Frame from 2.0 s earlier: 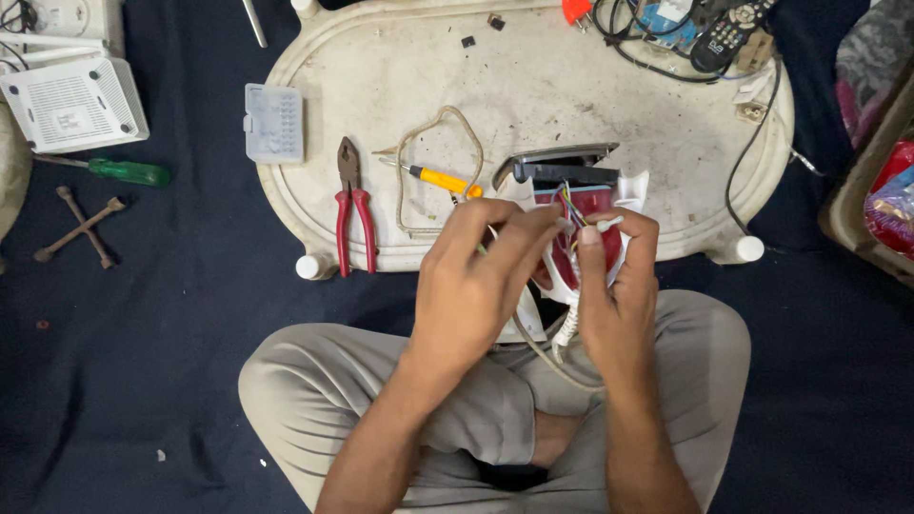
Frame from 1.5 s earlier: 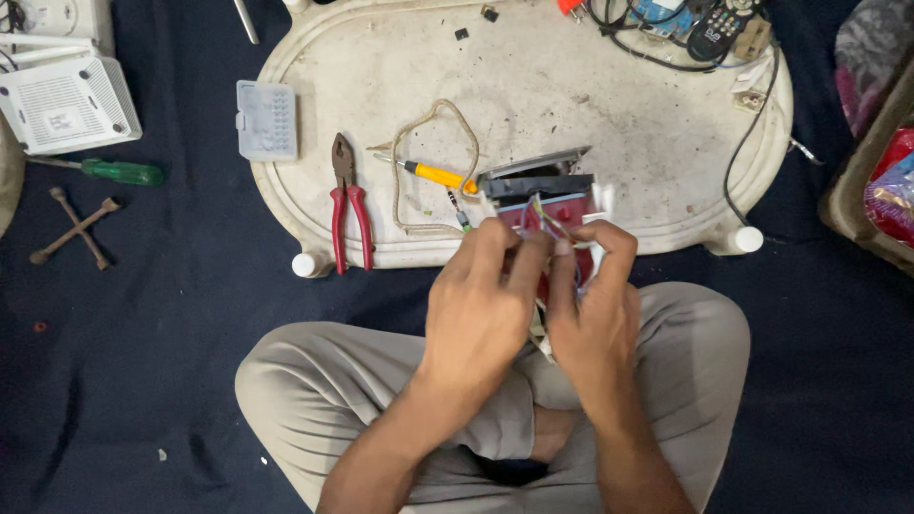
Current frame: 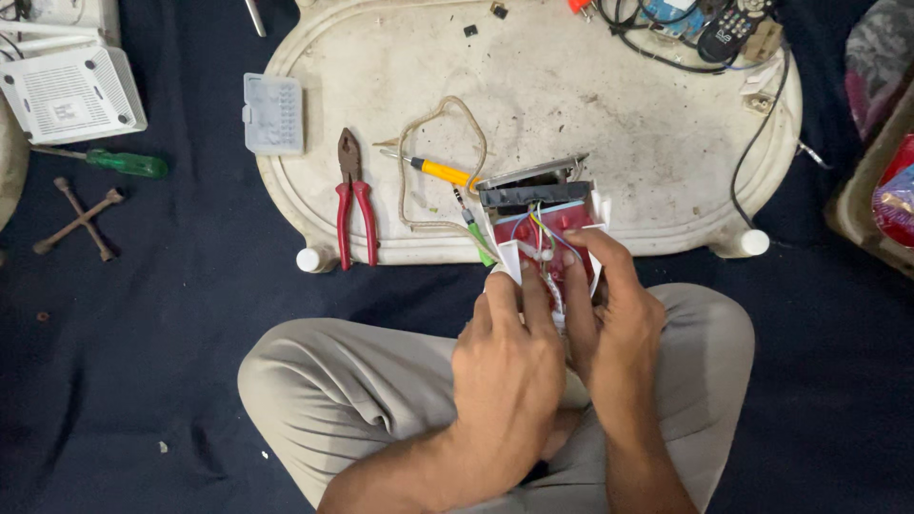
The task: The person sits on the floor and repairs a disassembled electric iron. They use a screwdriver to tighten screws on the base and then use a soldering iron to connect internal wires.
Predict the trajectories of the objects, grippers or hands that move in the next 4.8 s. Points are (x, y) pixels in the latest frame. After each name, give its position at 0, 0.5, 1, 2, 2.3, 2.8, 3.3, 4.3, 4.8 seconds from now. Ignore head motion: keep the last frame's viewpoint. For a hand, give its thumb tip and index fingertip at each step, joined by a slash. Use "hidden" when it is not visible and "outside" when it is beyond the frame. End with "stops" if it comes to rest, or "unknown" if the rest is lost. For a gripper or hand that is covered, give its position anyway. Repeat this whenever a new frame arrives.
red and white disassembled electric iron: (543, 224) (533, 233) (561, 222) (566, 219) (574, 222) (567, 220) (558, 222) (557, 217) (540, 221)
left hand: (537, 321)/(524, 266) (525, 326)/(517, 303) (545, 310)/(559, 255) (557, 293)/(581, 238) (553, 304)/(572, 248) (565, 329)/(570, 280) (557, 302)/(561, 269) (532, 279)/(538, 225) (530, 312)/(538, 259)
right hand: (572, 260)/(578, 234) (557, 265)/(560, 239) (583, 246)/(586, 226) (578, 269)/(584, 231) (595, 260)/(592, 215) (589, 257)/(584, 237) (575, 267)/(571, 238) (552, 267)/(564, 233) (554, 276)/(552, 230)

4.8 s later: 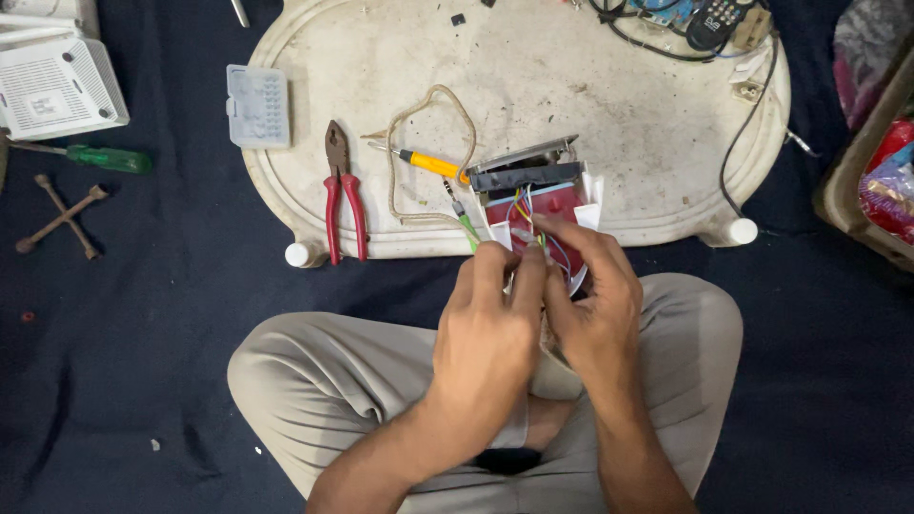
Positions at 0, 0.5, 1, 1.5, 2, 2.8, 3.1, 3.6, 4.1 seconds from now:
red and white disassembled electric iron: (537, 208) (536, 214) (542, 210) (544, 211) (545, 215) (548, 223) stops
left hand: (528, 303)/(535, 248) (525, 318)/(527, 258) (529, 324)/(532, 260) (540, 295)/(525, 223) (537, 305)/(535, 243) (515, 325)/(543, 269) (526, 329)/(543, 267) (535, 336)/(535, 272) (523, 344)/(547, 281)
right hand: (552, 265)/(549, 218) (543, 272)/(554, 258) (546, 254)/(555, 235) (548, 261)/(562, 228) (559, 263)/(574, 248) (559, 287)/(568, 258) (557, 278)/(564, 259) (551, 282)/(565, 263) (559, 283)/(570, 264)

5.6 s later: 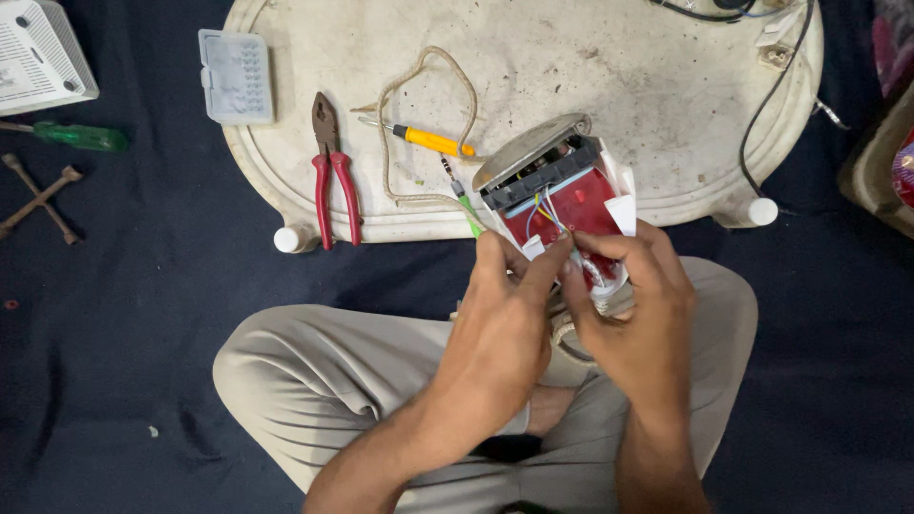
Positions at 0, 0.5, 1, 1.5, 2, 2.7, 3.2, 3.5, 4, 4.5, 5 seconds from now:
left hand: (524, 321)/(559, 238) (544, 300)/(552, 241) (540, 308)/(545, 253) (565, 241)/(559, 225) (444, 168)/(434, 151) (386, 207)/(393, 207) (402, 179)/(403, 166) (394, 187)/(391, 184) (421, 198)/(410, 187) (468, 213)/(445, 199) (483, 220)/(454, 199)
right hand: (569, 270)/(586, 237) (566, 260)/(585, 238) (557, 266)/(577, 239) (563, 257)/(583, 238) (564, 247)/(582, 229) (569, 235)/(586, 222) (560, 238)/(577, 223) (554, 239)/(571, 221) (558, 239)/(577, 222) (560, 241)/(584, 222) (553, 242)/(576, 219)

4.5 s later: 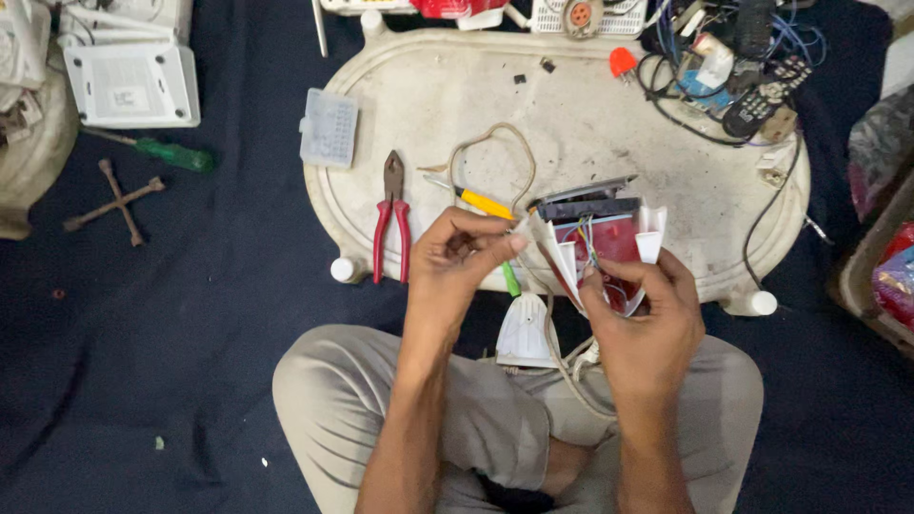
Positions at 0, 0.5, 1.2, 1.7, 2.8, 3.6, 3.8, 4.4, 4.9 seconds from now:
small white plastic cord clamp: (520, 237) (528, 238) (551, 244) (569, 250) (612, 265) (613, 271) (611, 270) (618, 277) (609, 270)
left hand: (519, 243)/(501, 229) (533, 248)/(511, 228) (562, 261)/(554, 242) (585, 260)/(575, 237) (609, 282)/(610, 252) (606, 285)/(604, 269) (610, 288)/(605, 260) (607, 292)/(607, 272) (597, 276)/(601, 262)
right hand: (594, 275)/(616, 260) (589, 274)/(611, 255) (595, 275)/(617, 254) (583, 278)/(609, 258) (588, 286)/(611, 272) stops

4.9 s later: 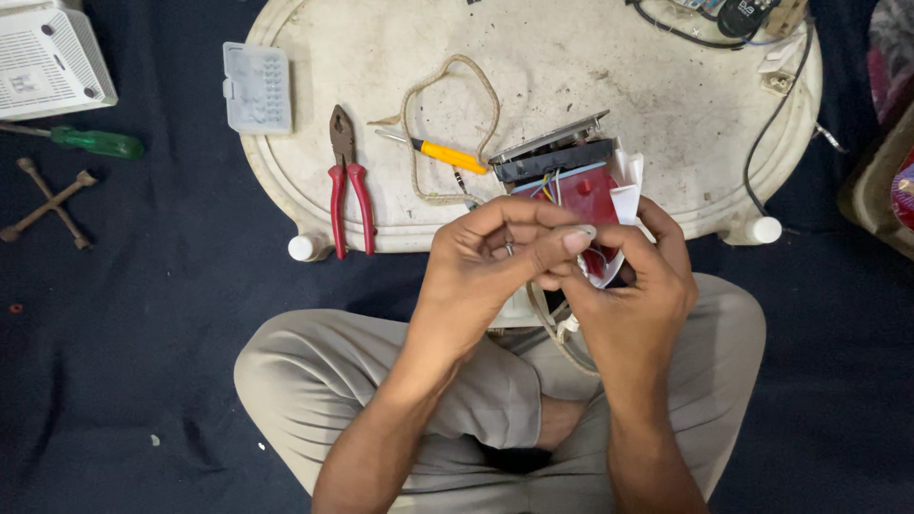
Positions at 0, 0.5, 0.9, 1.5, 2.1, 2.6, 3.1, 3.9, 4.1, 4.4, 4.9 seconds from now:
red and white disassembled electric iron: (576, 187) (575, 186) (577, 186) (570, 187) (563, 190) (558, 193) stops
small white plastic cord clamp: (583, 233) (587, 232) (570, 223) (576, 214) (557, 218) (551, 219) stops
left hand: (569, 242)/(574, 223) (553, 234)/(573, 219) (541, 229)/(554, 208) (560, 228)/(551, 199) (549, 230)/(537, 211) (541, 228)/(528, 215) (533, 226)/(515, 215) (534, 230)/(518, 217) (534, 233)/(516, 219) (543, 232)/(522, 217) (541, 234)/(529, 218)
right hand: (559, 251)/(594, 230) (561, 256)/(594, 227) (562, 248)/(589, 228) (560, 247)/(585, 222) (554, 253)/(576, 223) (552, 254)/(570, 226) (548, 261)/(565, 228) (549, 264)/(566, 231) (548, 264)/(565, 232) (546, 263)/(567, 226) (557, 252)/(572, 210)

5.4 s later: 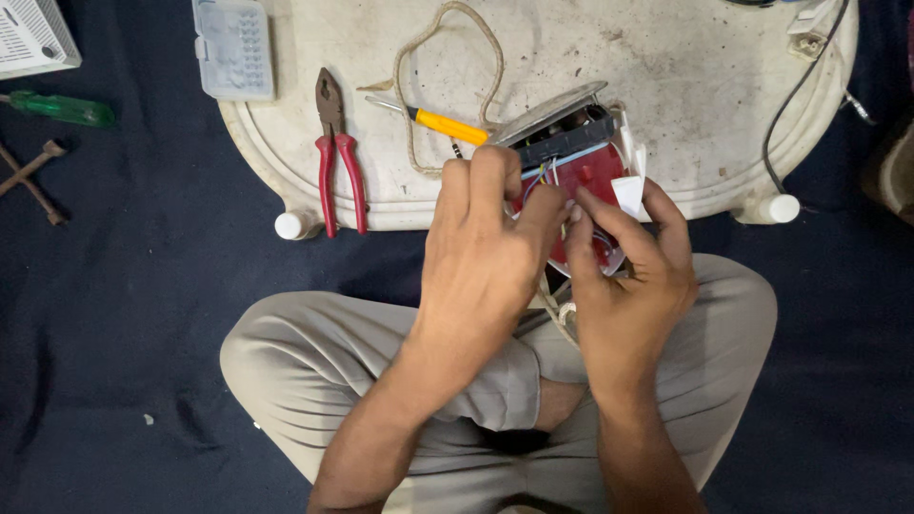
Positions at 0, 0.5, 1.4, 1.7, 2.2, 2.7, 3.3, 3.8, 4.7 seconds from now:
red and white disassembled electric iron: (576, 171) (574, 175) (594, 176) (590, 172) (587, 168) (593, 163) (618, 151) (612, 153) (599, 141)
small light green screwdriver: (458, 151) (458, 151) (458, 151) (458, 151) (458, 180) (458, 221) (572, 167) (584, 170) (600, 185)
small white plastic cord clamp: (567, 207) (568, 206) (585, 199) (583, 199) (582, 195) (588, 187) hidden hidden hidden
left hand: (548, 222)/(550, 194) (462, 160)/(479, 147) (454, 179)/(445, 179) (460, 179)/(441, 178) (464, 198)/(442, 190) (503, 231)/(473, 164) (593, 207)/(587, 123) (607, 208)/(595, 129) (610, 211)/(589, 162)
right hand: (579, 224)/(592, 193) (587, 219)/(600, 187) (605, 206)/(620, 180) (602, 204)/(617, 178) (601, 202)/(617, 177) (608, 195)/(631, 166) (613, 188)/(641, 160) (608, 191)/(633, 155) (594, 188)/(622, 152)

